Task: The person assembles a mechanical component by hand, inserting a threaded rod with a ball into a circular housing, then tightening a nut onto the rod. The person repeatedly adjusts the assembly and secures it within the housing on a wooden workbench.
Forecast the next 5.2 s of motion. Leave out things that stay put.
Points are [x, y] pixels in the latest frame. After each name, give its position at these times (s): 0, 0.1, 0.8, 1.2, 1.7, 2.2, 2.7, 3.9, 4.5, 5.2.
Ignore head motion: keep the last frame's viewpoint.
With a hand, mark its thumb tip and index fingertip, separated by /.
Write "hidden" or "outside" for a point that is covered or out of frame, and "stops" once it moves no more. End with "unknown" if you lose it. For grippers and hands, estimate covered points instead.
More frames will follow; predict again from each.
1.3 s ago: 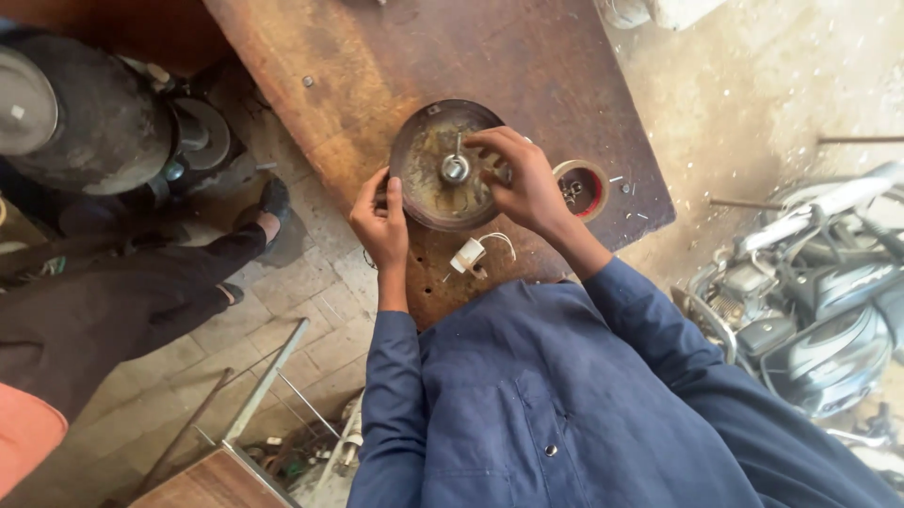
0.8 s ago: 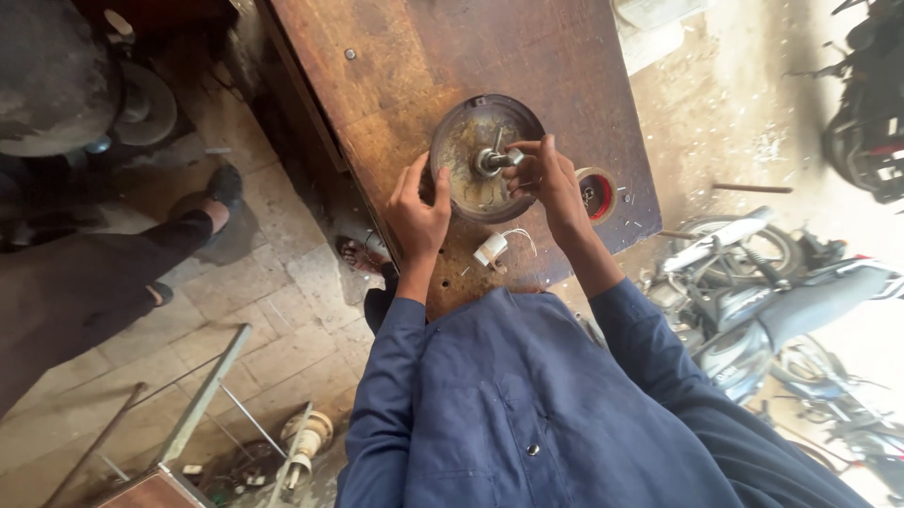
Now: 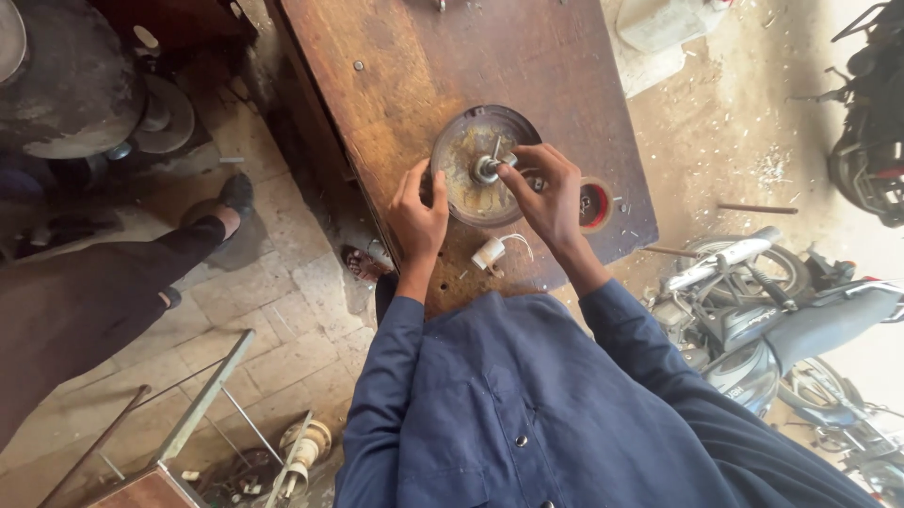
round dark metal housing with central shaft: [487, 165] [488, 166] [493, 148] [487, 155] [490, 145] [491, 144] [491, 144] [493, 166] stops
shiny metal ring nut: [508, 159] [509, 160] hidden hidden [503, 139] [503, 139] [501, 140] [492, 162] [477, 163] [470, 162]
left hand: [437, 173]/[428, 160] [438, 173]/[429, 159] [474, 153]/[454, 121] [519, 155]/[513, 128] [512, 145]/[506, 126] [513, 145]/[504, 130] [517, 147]/[510, 130] [500, 170]/[504, 158] [493, 171]/[494, 163] [460, 157]/[463, 154]
right hand: [499, 168]/[509, 153] [505, 165]/[512, 156] [507, 136]/[512, 139] [502, 143]/[508, 122] [505, 140]/[495, 136] [500, 137]/[494, 133] [506, 149]/[497, 136] [551, 167]/[564, 141] [558, 180]/[567, 161] [560, 182]/[566, 165]

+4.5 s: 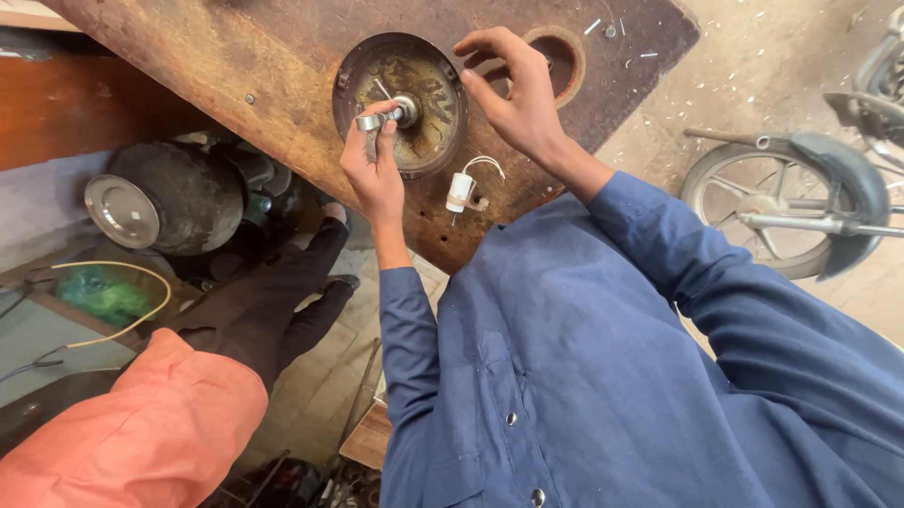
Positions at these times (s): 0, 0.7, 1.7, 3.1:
left hand: [390, 118]/[390, 106] [334, 140]/[365, 112] [325, 122]/[398, 107] [389, 132]/[369, 110]
right hand: [466, 75]/[460, 46] [469, 76]/[464, 51] [468, 77]/[463, 55] [487, 69]/[487, 62]

